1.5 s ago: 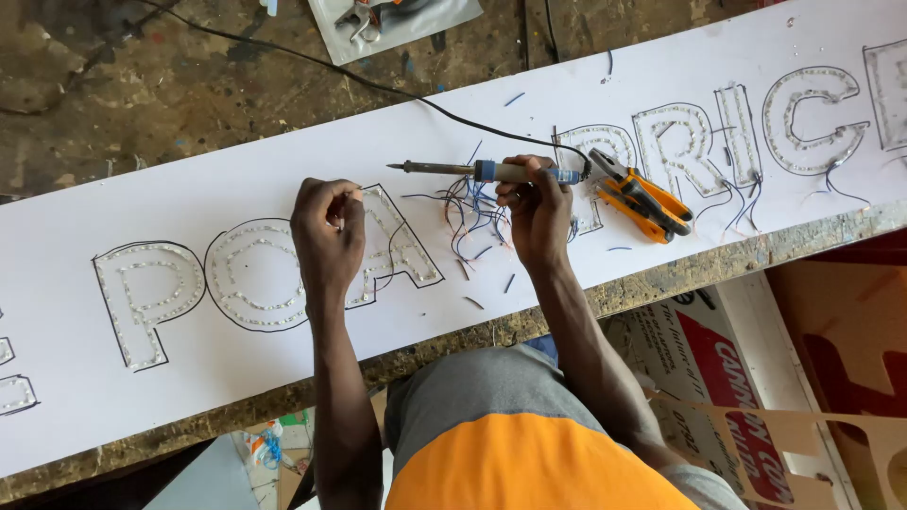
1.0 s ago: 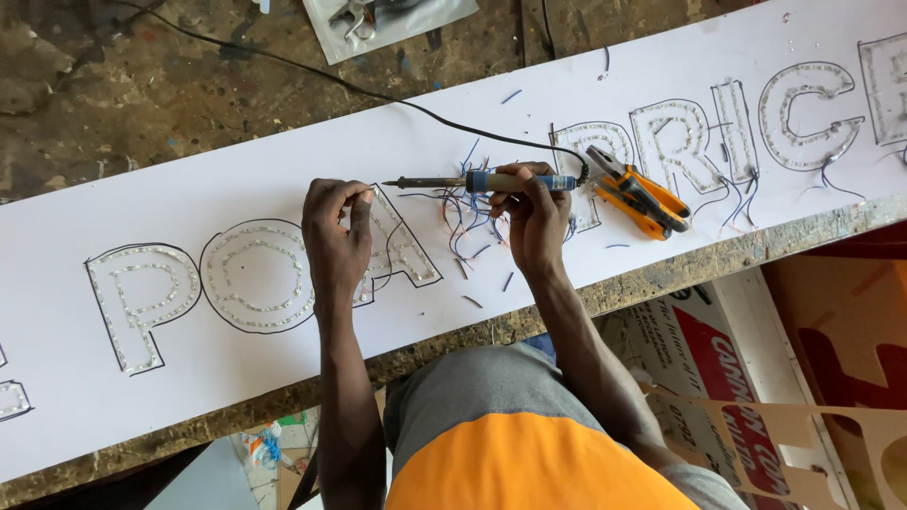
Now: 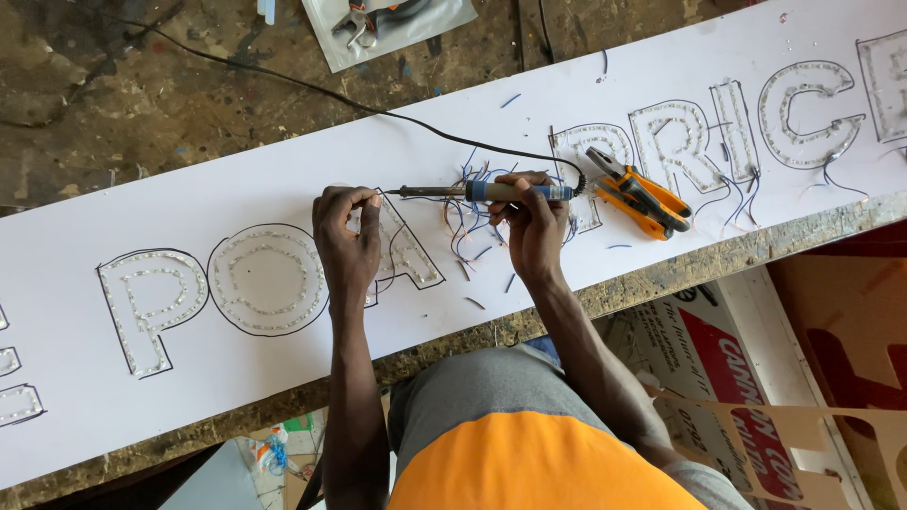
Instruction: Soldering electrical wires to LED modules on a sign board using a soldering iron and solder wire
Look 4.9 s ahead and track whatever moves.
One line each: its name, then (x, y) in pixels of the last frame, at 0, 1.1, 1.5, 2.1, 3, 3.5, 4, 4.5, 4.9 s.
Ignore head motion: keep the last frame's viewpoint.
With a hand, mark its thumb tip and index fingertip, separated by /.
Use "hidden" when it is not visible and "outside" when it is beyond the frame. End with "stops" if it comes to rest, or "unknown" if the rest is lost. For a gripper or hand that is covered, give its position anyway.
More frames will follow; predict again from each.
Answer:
left hand: (372, 196)/(378, 198) (373, 198)/(377, 202) (372, 199)/(377, 202) (372, 200)/(378, 202) (354, 205)/(361, 199) (383, 246)/(387, 243) (362, 246)/(376, 228) (365, 234)/(374, 220) (367, 226)/(375, 217)

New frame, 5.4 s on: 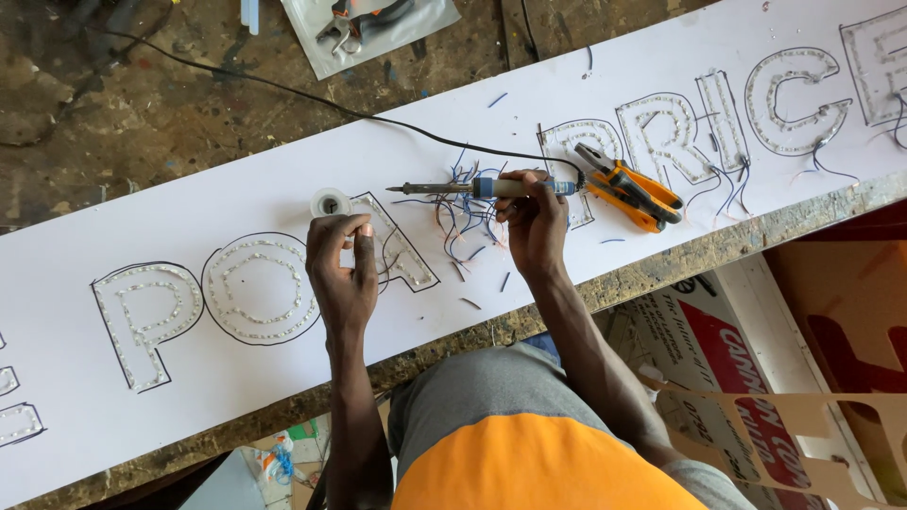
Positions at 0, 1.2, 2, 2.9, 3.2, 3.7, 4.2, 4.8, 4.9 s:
soldering iron with blue and grey handle: (482, 187) (486, 189) (522, 169) (523, 170) (522, 169) (536, 162) stops
short dark wire piece: hidden hidden hidden hidden hidden hidden (454, 185) (427, 175) (405, 175)
left hand: (365, 225)/(371, 217) (364, 224)/(371, 214) (446, 190)/(441, 170) (449, 200)/(448, 196) (449, 199)/(448, 196) (451, 193)/(453, 193) (446, 193)/(451, 193) (417, 196)/(420, 191) (405, 196)/(403, 191)
right hand: (528, 175)/(515, 177) (530, 178)/(517, 178) (565, 169)/(551, 166) (566, 170)/(553, 165) (565, 169)/(552, 164) (575, 162)/(563, 158) stops

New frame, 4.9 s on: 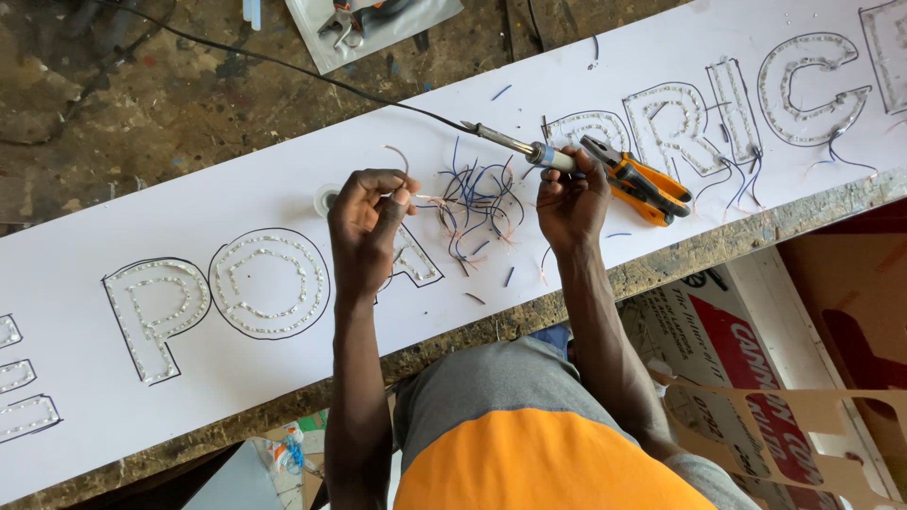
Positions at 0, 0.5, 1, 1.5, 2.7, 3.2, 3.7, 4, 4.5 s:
soldering iron with blue and grey handle: (541, 154) (536, 155) (530, 158) (527, 157) (479, 189) (468, 190) stops
short dark wire piece: (405, 170) (420, 185) (423, 207) (380, 235) (388, 241) stops
left hand: (405, 191)/(403, 186) (409, 207)/(416, 199) (406, 208)/(414, 204) (349, 216)/(346, 217) (363, 207)/(365, 206) (365, 209)/(367, 209) stops
right hand: (580, 154)/(567, 151) (576, 154)/(562, 151) (572, 156)/(559, 153) (570, 155)/(556, 152) (524, 177)/(511, 179) (510, 178)/(500, 181) stops

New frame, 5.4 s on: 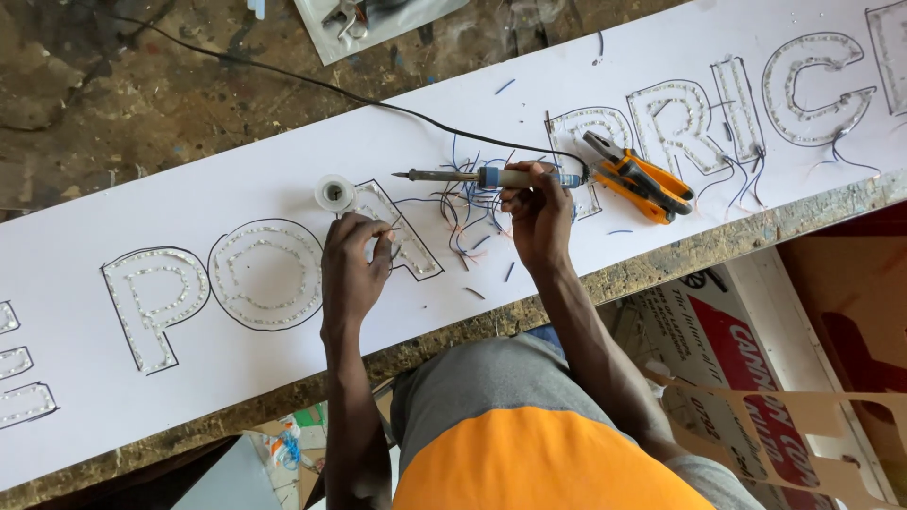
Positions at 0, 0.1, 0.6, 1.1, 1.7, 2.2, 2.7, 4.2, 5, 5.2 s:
soldering iron with blue and grey handle: (489, 177) (495, 174) (483, 103) (522, 110) (530, 112) (528, 118) (483, 168) (465, 179) stops
short blue wire piece: hidden hidden hidden hidden (437, 141) (343, 161) (348, 203) (375, 225) (374, 227) (366, 233)
left hand: (387, 234)/(389, 233) (388, 235)/(390, 232) (369, 224)/(374, 220) (454, 149)/(444, 148) (411, 140)/(408, 137) (313, 152)/(310, 146) (353, 203)/(354, 202) (367, 204)/(368, 206) (368, 205)/(368, 206) (356, 208)/(358, 211)
right hand: (535, 169)/(520, 168) (541, 164)/(524, 164) (532, 85)/(515, 92) (567, 107)/(549, 109) (575, 111)/(555, 110) (576, 115)/(558, 114) (534, 147)/(521, 157) (509, 161)/(501, 169) stops

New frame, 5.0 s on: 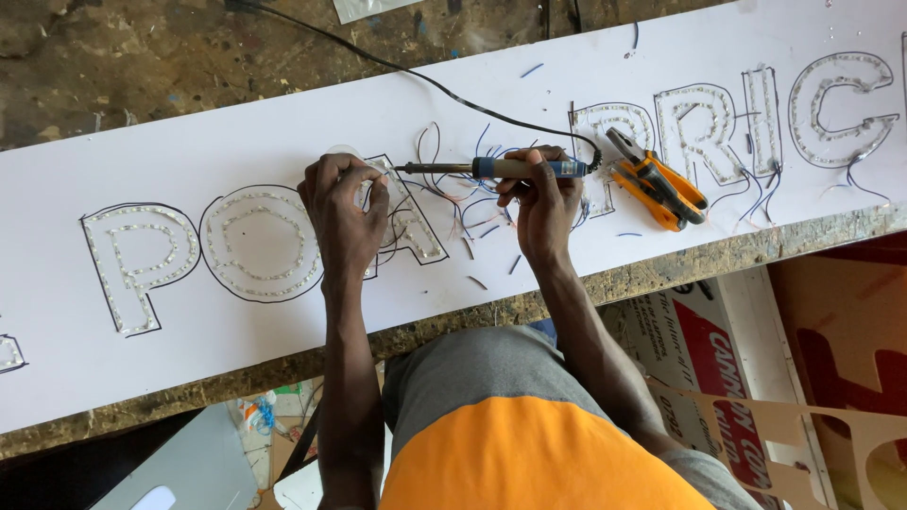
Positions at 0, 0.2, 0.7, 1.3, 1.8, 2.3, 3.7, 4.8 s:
soldering iron with blue and grey handle: (483, 167) (488, 168) (497, 163) (517, 160) (555, 137) (555, 137) (505, 158) (480, 168)
short blue wire piece: (393, 210) (386, 216) (383, 234) (372, 245) (372, 245) (372, 245) (372, 245) hidden
short dark wire piece: hidden hidden (425, 144) (425, 144) (425, 144) hidden (398, 198) (398, 201)
left hand: (380, 182)/(381, 184) (369, 184)/(371, 189) (384, 228)/(385, 227) (348, 221)/(352, 218) (408, 171)/(410, 168) (449, 132)/(430, 135) (366, 171)/(369, 168) (374, 169)/(377, 170)
right hand: (534, 153)/(524, 161) (540, 154)/(528, 162) (553, 148)/(538, 156) (570, 147)/(554, 153) (603, 141)/(583, 138) (605, 141)/(584, 135) (562, 147)/(540, 151) (531, 158)/(515, 161)

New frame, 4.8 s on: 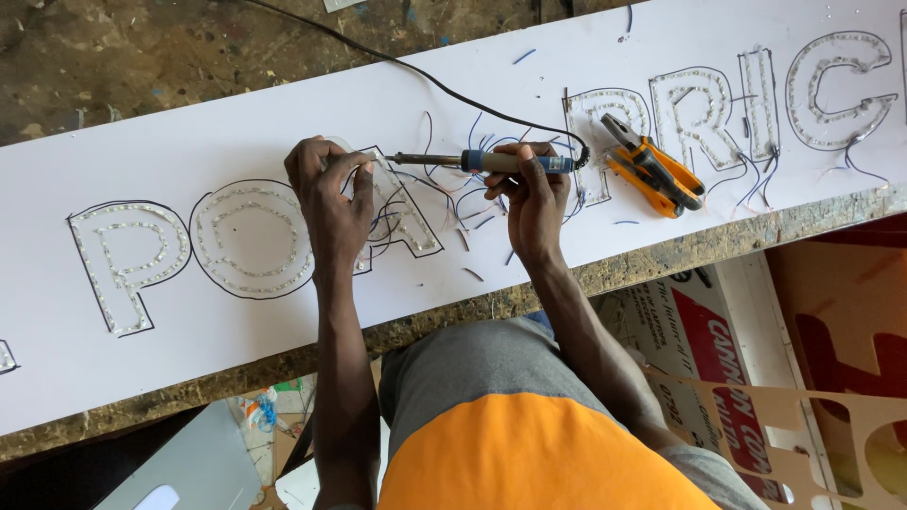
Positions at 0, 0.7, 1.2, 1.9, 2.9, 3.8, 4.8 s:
soldering iron with blue and grey handle: (473, 160) (473, 161) (482, 160) (527, 134) (532, 130) (519, 135) (478, 161)
short brown wire piece: hidden hidden (430, 139) (430, 139) (408, 139) (350, 185) (385, 186)
left hand: (366, 163)/(369, 164) (366, 164)/(368, 167) (356, 182)/(360, 178) (402, 161)/(407, 151) (389, 121)/(384, 119) (347, 158)/(346, 155) (363, 176)/(364, 178)
right hand: (524, 148)/(508, 152) (525, 149)/(509, 153) (535, 147)/(520, 150) (587, 137)/(564, 134) (594, 132)/(570, 129) (579, 132)/(556, 132) (535, 150)/(518, 154)

